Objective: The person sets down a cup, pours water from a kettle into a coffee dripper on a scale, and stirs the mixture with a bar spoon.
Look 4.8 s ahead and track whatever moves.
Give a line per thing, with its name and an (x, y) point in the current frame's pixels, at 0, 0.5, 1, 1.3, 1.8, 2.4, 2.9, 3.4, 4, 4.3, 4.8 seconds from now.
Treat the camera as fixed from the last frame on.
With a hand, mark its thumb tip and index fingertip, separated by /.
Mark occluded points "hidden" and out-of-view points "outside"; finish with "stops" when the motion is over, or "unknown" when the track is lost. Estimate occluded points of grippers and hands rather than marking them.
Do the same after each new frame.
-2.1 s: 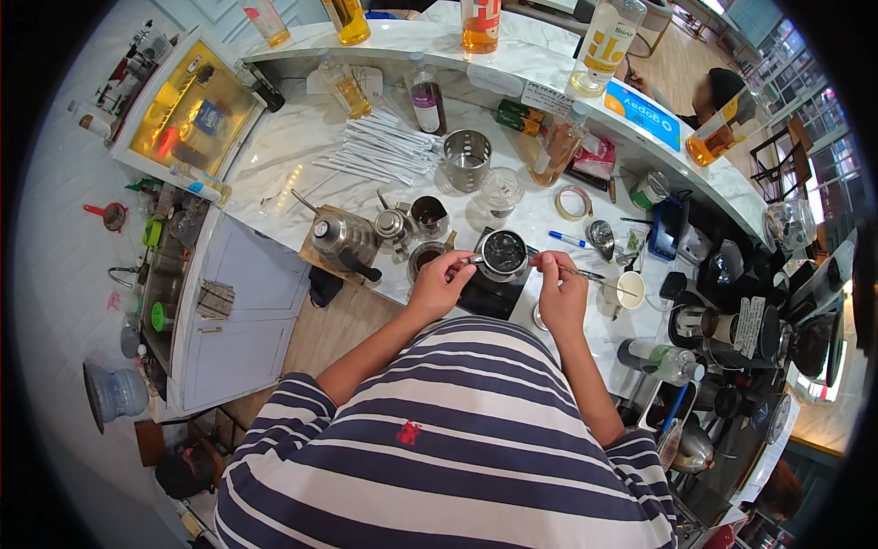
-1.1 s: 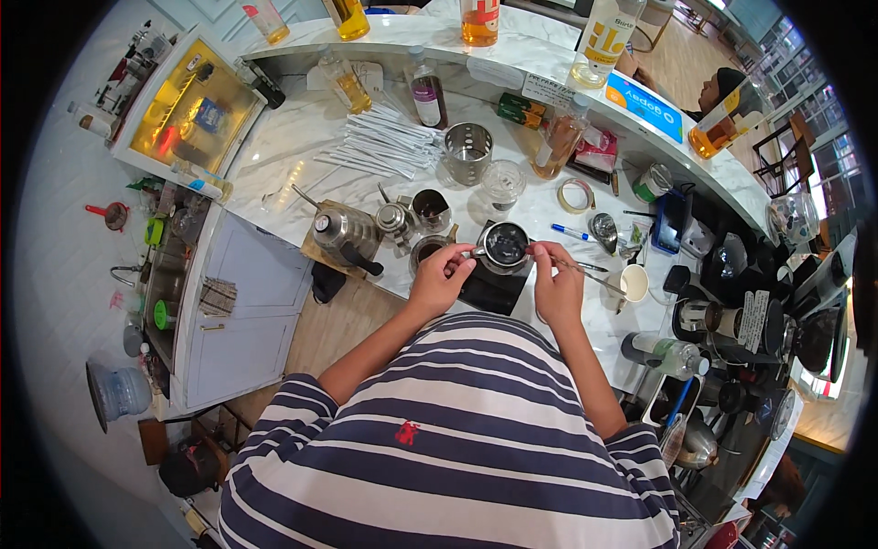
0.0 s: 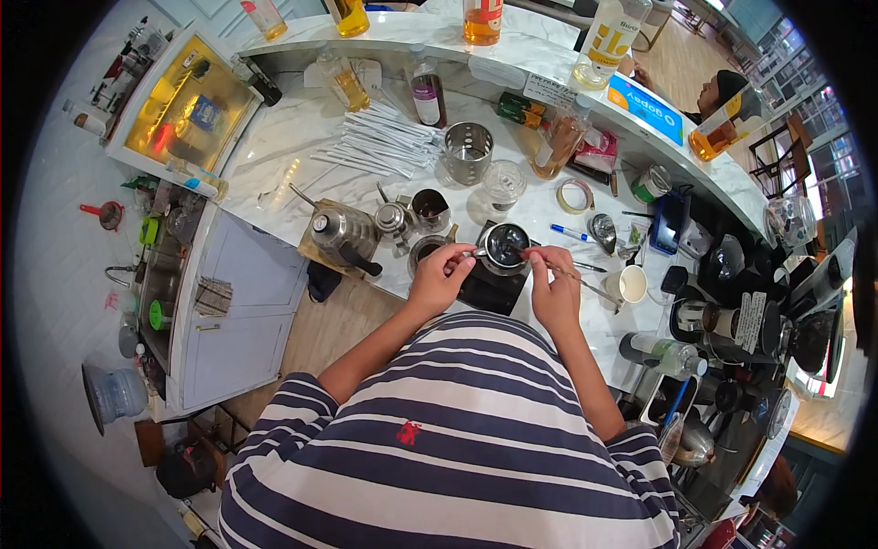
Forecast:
long metal bar spoon: (561, 270) (574, 262) (570, 264) (572, 264) (558, 276) (565, 270) (556, 277) (556, 278) (578, 283) (595, 275) (541, 270)
left hand: (469, 259)/(471, 248) (473, 261)/(475, 247) (470, 261)/(473, 248) (469, 261)/(472, 248) (473, 263)/(475, 245) (477, 258)/(477, 247) (475, 260)/(477, 245) (472, 258)/(475, 244) (469, 274)/(467, 252) (447, 294)/(442, 269) (412, 290)/(412, 268)
right hand: (537, 252)/(532, 252) (546, 249)/(539, 249) (544, 250)/(539, 250) (546, 248)/(541, 248) (528, 256)/(527, 254) (534, 255)/(533, 251) (528, 257)/(528, 255) (528, 256)/(527, 256) (556, 262)/(552, 262) (583, 259)/(570, 257) (538, 251)/(519, 243)

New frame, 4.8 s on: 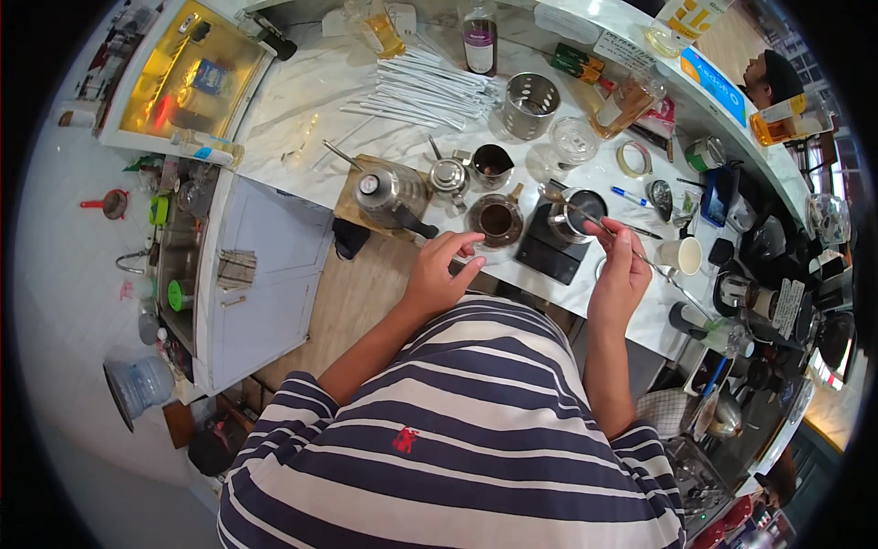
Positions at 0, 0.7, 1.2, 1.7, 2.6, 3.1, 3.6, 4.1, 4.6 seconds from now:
long metal bar spoon: (626, 247) (555, 291) (556, 289) (549, 274) (619, 293) (630, 263) (602, 248) (618, 270) (608, 286)
round glass pot with coffee grounds: (495, 220) (495, 220) (497, 226) (484, 254) (559, 226) (573, 180) (549, 172) stops
left hand: (481, 259)/(479, 235) (482, 258)/(468, 232) (484, 245)/(481, 256) (455, 261)/(456, 271) (499, 238)/(498, 256) (515, 197)/(510, 213) (497, 189)/(493, 205) (498, 189)/(491, 202) (493, 194)/(482, 204)
right hand: (624, 228)/(602, 215) (540, 259)/(534, 256) (539, 263)/(531, 260) (536, 264)/(524, 265) (610, 290)/(606, 277) (658, 276)/(643, 263) (636, 267)/(617, 259) (640, 287)/(628, 277) (617, 289)/(610, 286)

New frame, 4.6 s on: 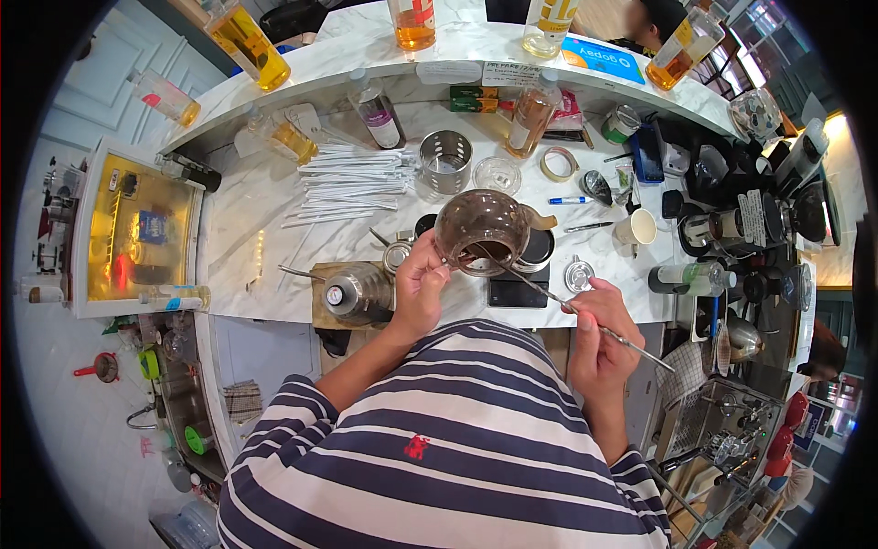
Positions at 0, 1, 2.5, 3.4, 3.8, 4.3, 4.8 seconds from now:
long metal bar spoon: (571, 307) (572, 287) (620, 295) (560, 326) (548, 295) (573, 279) (583, 283)
round glass pot with coffee grounds: (481, 232) (499, 236) (474, 225) (485, 239) (486, 239) (475, 222) hidden
left hand: (443, 265)/(437, 278) (461, 267)/(453, 276) (440, 253)/(440, 266) (445, 273)/(440, 279) (450, 271)/(443, 279) (441, 251)/(440, 265) unknown
right hand: (579, 306)/(572, 307) (600, 292)/(581, 292) (664, 322)/(649, 307) (564, 325)/(562, 322) (580, 300)/(562, 304) (621, 296)/(601, 297) (607, 302)/(599, 295)

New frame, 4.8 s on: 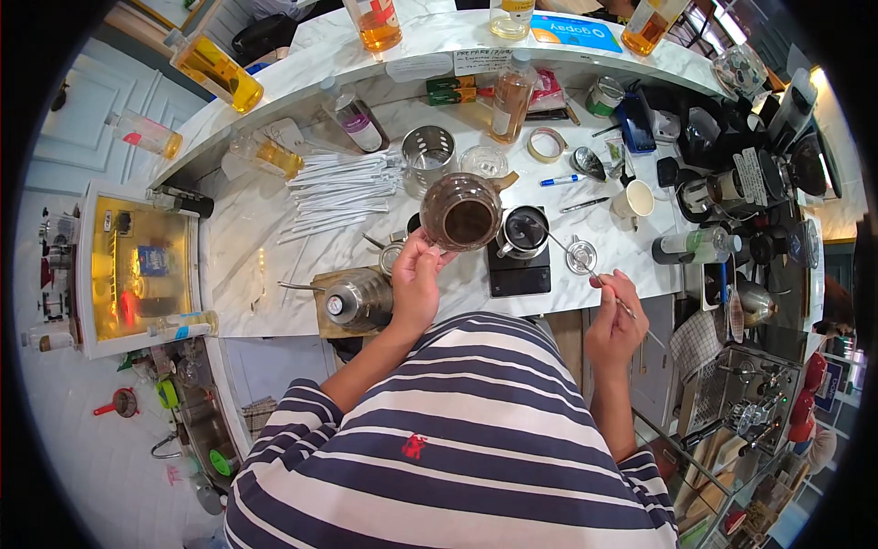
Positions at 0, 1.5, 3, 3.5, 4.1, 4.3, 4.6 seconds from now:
long metal bar spoon: (582, 264) (559, 316) (593, 279) (602, 308) (569, 320) stops
right hand: (608, 281)/(599, 275) (556, 310)/(553, 311) (605, 286)/(596, 281) (638, 322)/(618, 306) (575, 319)/(569, 314) (568, 316)/(565, 312) (563, 315)/(559, 312)

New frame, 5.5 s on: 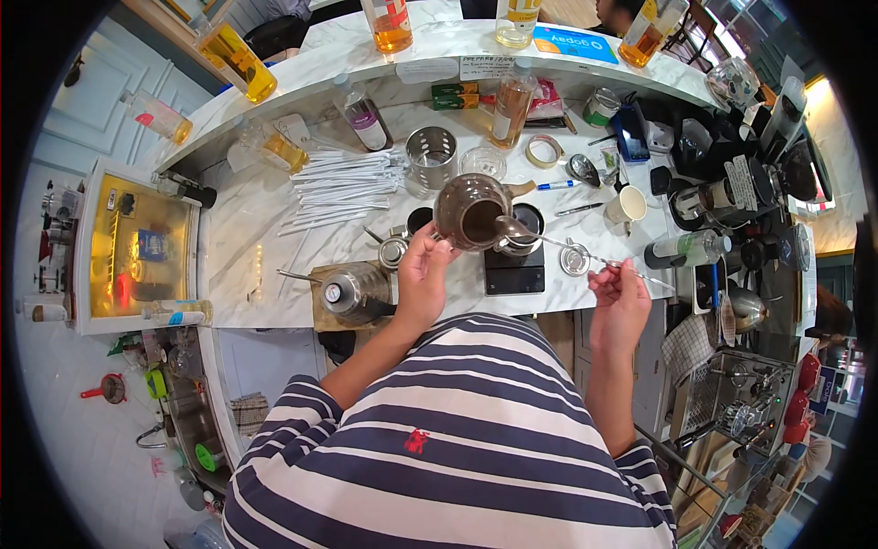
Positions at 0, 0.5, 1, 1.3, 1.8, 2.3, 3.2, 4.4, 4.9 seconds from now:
long metal bar spoon: (584, 254) (606, 249) (601, 246) (602, 241) (603, 237) (607, 235) (588, 245) (576, 235) (582, 227)
round glass pot with coffee grounds: (473, 211) (452, 226) (450, 250) (458, 260) (460, 265) (455, 261) (458, 251) stops
left hand: (440, 240)/(443, 254) (419, 245)/(426, 257) (425, 272)/(432, 280) (436, 283)/(444, 292) (442, 286)/(449, 296) (440, 280)/(447, 290) (463, 258)/(455, 251) (496, 248)/(488, 246) (496, 248)/(488, 246)
right hand: (628, 259)/(610, 263) (634, 253)/(617, 255) (618, 246)/(602, 251) (620, 241)/(606, 242) (624, 237)/(611, 236) (626, 235)/(612, 234) (599, 245)/(590, 247) (575, 234)/(568, 234) (582, 229)/(576, 230)

